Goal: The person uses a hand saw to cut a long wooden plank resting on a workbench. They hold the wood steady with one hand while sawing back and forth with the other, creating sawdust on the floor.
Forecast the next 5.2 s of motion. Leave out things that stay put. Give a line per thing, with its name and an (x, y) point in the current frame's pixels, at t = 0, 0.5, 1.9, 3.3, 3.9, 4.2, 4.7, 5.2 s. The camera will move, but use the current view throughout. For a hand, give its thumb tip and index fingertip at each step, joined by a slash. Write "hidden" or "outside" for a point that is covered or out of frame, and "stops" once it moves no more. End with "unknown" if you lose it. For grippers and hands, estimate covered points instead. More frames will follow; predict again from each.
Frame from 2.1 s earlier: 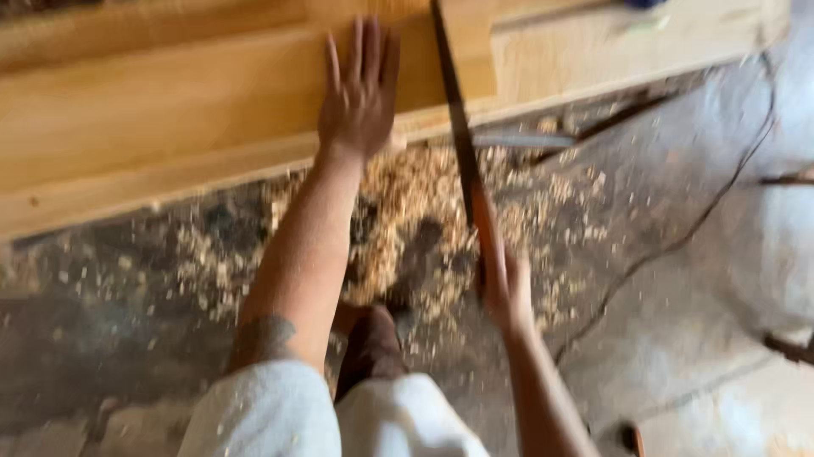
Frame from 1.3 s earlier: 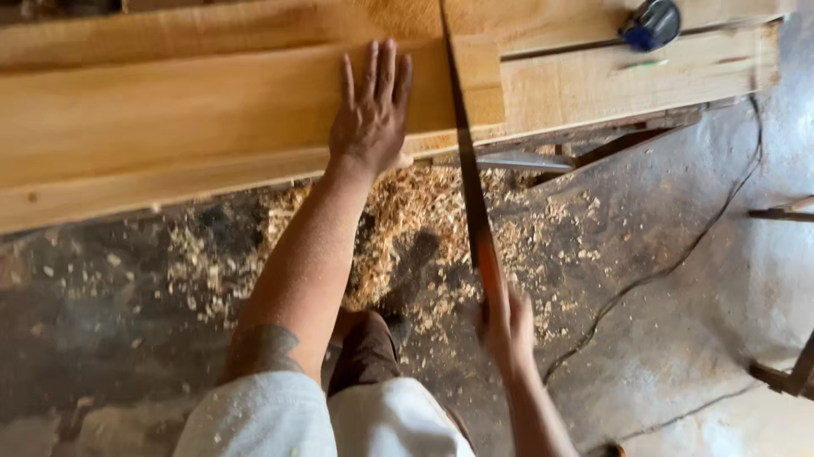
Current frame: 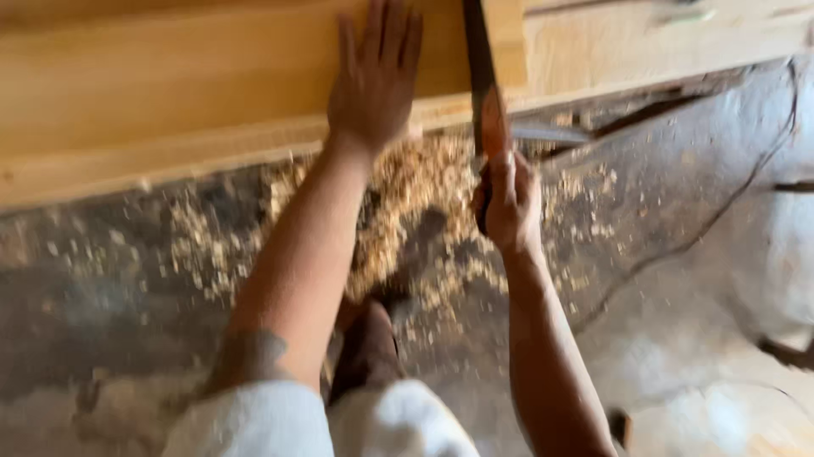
hand saw with orange handle: (485, 91) (479, 110) (474, 242) (484, 80) (485, 76) (490, 231) (485, 210) (475, 158)
long smooth wooden plank: (254, 70) (262, 80) (250, 76) (233, 62) (236, 60) (246, 65) (247, 55) (242, 50)
left hand: (416, 131)/(406, 21) (411, 128)/(405, 20) (404, 120)/(390, 8) (413, 128)/(407, 7) (416, 124)/(408, 0) (409, 125)/(402, 1) (406, 57)/outside (404, 86)/outside
right hand: (505, 164)/(487, 189) (487, 181)/(478, 189) (501, 342)/(480, 327) (503, 163)/(482, 190) (509, 145)/(490, 175) (519, 340)/(491, 338) (517, 323)/(494, 296) (500, 253)/(484, 237)

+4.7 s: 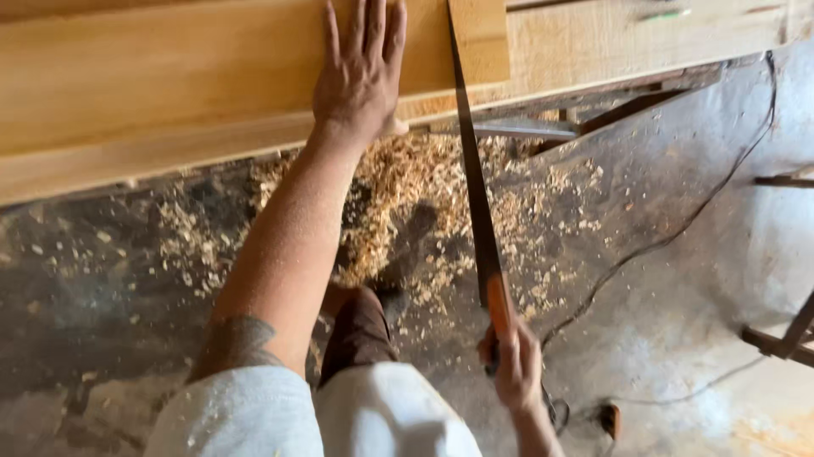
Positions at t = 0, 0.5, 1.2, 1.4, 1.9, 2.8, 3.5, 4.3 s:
hand saw with orange handle: (481, 213) (471, 161) (478, 250) (468, 146) (522, 102) (509, 175) outside (541, 109)
long smooth wooden plank: (242, 63) (237, 58) (245, 87) (230, 114) (180, 106) (294, 96) (274, 22) (274, 65)
left hand: (401, 61)/outside (399, 90)/outside (410, 151)/(396, 25) (382, 104)/(414, 36) (437, 150)/(423, 30) (226, 153)/(282, 53) (314, 30)/(264, 16) (272, 137)/(305, 1)
right hand: (513, 326)/(490, 299) (497, 255)/(481, 240) (502, 356)/(480, 346) (485, 243)/(467, 245) (533, 236)/(509, 247) (497, 234)/(490, 252) (509, 188)/(487, 209) (474, 279)/(486, 281)

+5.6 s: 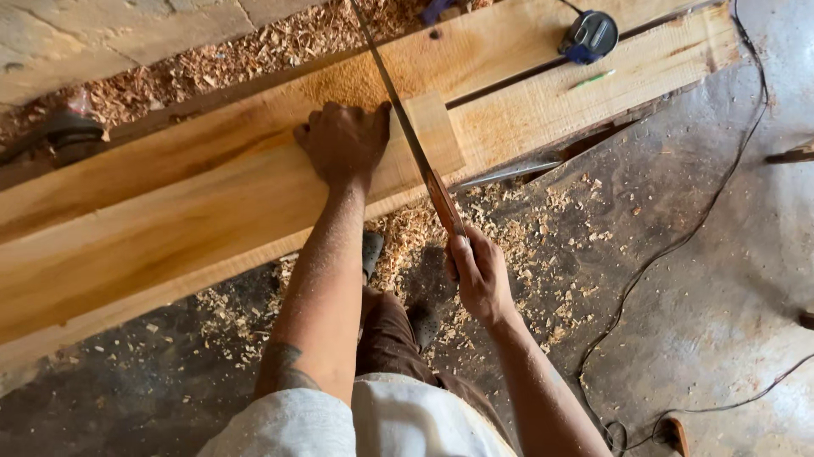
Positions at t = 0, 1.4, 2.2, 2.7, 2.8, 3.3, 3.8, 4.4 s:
hand saw with orange handle: (410, 133) (420, 158) (434, 198) (432, 175) (443, 213) (438, 202) (418, 151) (438, 195)
long smooth wooden plank: (223, 218) (241, 204) (234, 203) (236, 206) (233, 194) (238, 187) (236, 204) (237, 203)
left hand: (389, 106)/(362, 128) (369, 89)/(358, 119) (361, 80)/(349, 114) (362, 76)/(351, 110) (360, 76)/(350, 111) (334, 58)/(319, 65) (349, 76)/(348, 100) (362, 179)/(347, 122)
right hand: (460, 236)/(453, 259) (463, 248)/(454, 266) (488, 307)/(476, 327) (481, 272)/(469, 290) (498, 330)/(482, 343) (496, 308)/(484, 323) (461, 233)/(452, 254) (485, 291)/(473, 302)

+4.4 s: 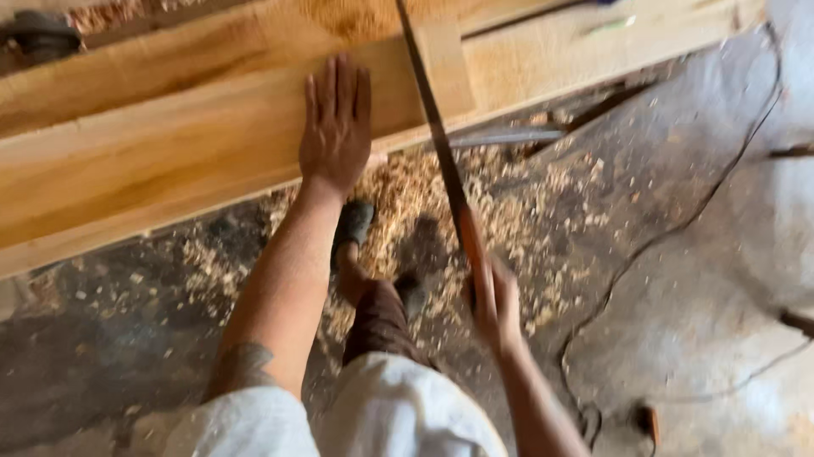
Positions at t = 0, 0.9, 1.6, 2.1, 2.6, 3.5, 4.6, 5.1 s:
hand saw with orange handle: (445, 159) (440, 142) (439, 111) (436, 122) (440, 106) (465, 236) (461, 227) (457, 214)
long smooth wooden plank: (229, 140) (228, 154) (211, 158) (192, 160) (203, 145) (179, 145) (174, 144) (113, 140)
left hand: (366, 135)/(358, 69) (351, 109)/(356, 64) (342, 107)/(355, 57) (342, 104)/(355, 58) (341, 105)/(361, 56) (346, 98)/(354, 52) (350, 96)/(355, 49) (383, 147)/(350, 54)
right hand: (483, 264)/(467, 276) (475, 257)/(454, 264) (473, 201)/(456, 227) (468, 209)/(451, 230) (463, 207)/(450, 209) (503, 347)/(481, 346) (499, 334)/(479, 353) (500, 327)/(486, 328)

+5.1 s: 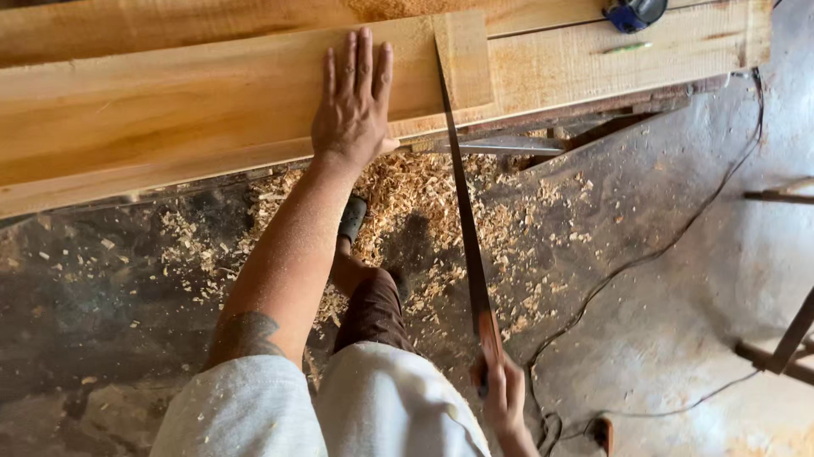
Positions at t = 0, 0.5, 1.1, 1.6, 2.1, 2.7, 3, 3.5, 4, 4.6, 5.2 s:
hand saw with orange handle: (467, 222) (464, 212) (474, 226) (472, 213) (466, 98) (477, 46) (481, 41) (482, 23) (480, 18) (459, 155) (466, 167)
long smooth wooden plank: (239, 96) (242, 111) (228, 106) (211, 129) hidden hidden hidden hidden hidden hidden hidden
left hand: (400, 146)/(382, 49) (361, 97)/(383, 48) (372, 95)/(394, 49) (374, 97)/(390, 49) (391, 134)/(396, 69) (427, 327)/(411, 309) (423, 313)/(414, 295) (415, 235)/(411, 226) (404, 134)/(419, 44) (388, 148)/(383, 45) (398, 134)/(389, 38)
right hand: (498, 339)/(482, 339) (497, 342)/(476, 358) (506, 351)/(480, 358) (503, 329)/(484, 349) (491, 166)/(469, 195) (466, 188)/(470, 197) (471, 180)/(475, 181) (476, 167)/(482, 164) (473, 155)/(469, 157) (484, 273)/(467, 267) (494, 279)/(477, 270)

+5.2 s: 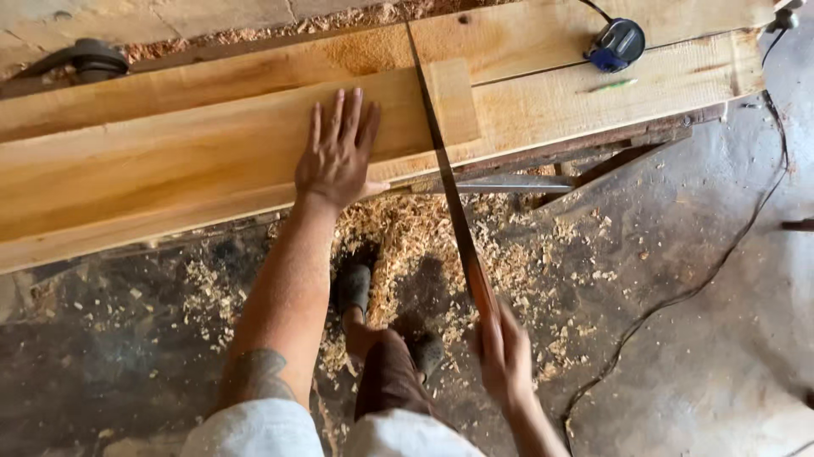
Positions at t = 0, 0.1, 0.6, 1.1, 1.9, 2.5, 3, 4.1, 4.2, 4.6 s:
hand saw with orange handle: (453, 201) (465, 255) (458, 225) (451, 155) (469, 254) (473, 248) (480, 285) (461, 230) (468, 251) (457, 189)
long smooth wooden plank: (229, 150) (205, 117) (183, 157) (171, 165) hidden hidden hidden hidden hidden (105, 176)
left hand: (388, 175)/(370, 92) (388, 190)/(370, 97) (385, 178)/(370, 98) (371, 154)/(376, 90) (391, 190)/(375, 96) stops
right hand: (490, 308)/(474, 300) (506, 358)/(488, 341) (497, 332)/(481, 325) (483, 264)/(471, 256) (505, 357)/(494, 331) (502, 337)/(488, 337) (508, 368)/(494, 363) (502, 347)/(485, 338) (502, 346)/(491, 324) (496, 294)/(481, 312)

